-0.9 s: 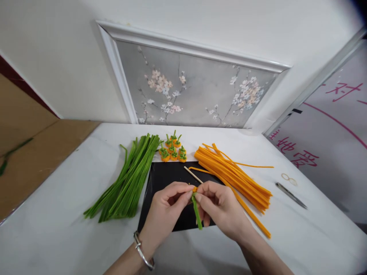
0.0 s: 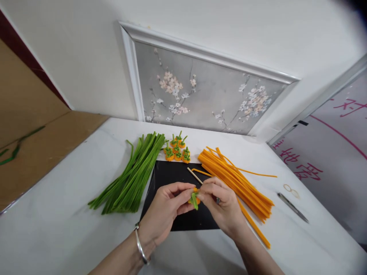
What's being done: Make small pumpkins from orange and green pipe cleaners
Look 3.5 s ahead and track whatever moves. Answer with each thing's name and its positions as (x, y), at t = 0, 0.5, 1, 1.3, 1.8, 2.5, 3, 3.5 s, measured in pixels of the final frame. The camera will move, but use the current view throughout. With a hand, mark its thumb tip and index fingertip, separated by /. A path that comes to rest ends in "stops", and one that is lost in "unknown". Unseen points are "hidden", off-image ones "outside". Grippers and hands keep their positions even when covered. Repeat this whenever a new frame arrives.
orange pipe cleaner pumpkin with green stem: (194, 198) (195, 200) (193, 200) (193, 202) (199, 191) (195, 193) stops
left hand: (197, 190)/(197, 188) (199, 192)/(200, 191) (197, 191)/(199, 191) (198, 193)/(199, 193) (191, 195)/(201, 190) (196, 197)/(202, 190) (196, 193)/(198, 187) (197, 193)/(197, 187)
right hand: (201, 193)/(199, 199) (201, 196)/(200, 203) (203, 198)/(193, 203) (202, 204)/(195, 208) (202, 188)/(202, 204) (204, 196)/(198, 196) (202, 192)/(200, 194) (202, 192)/(201, 198)

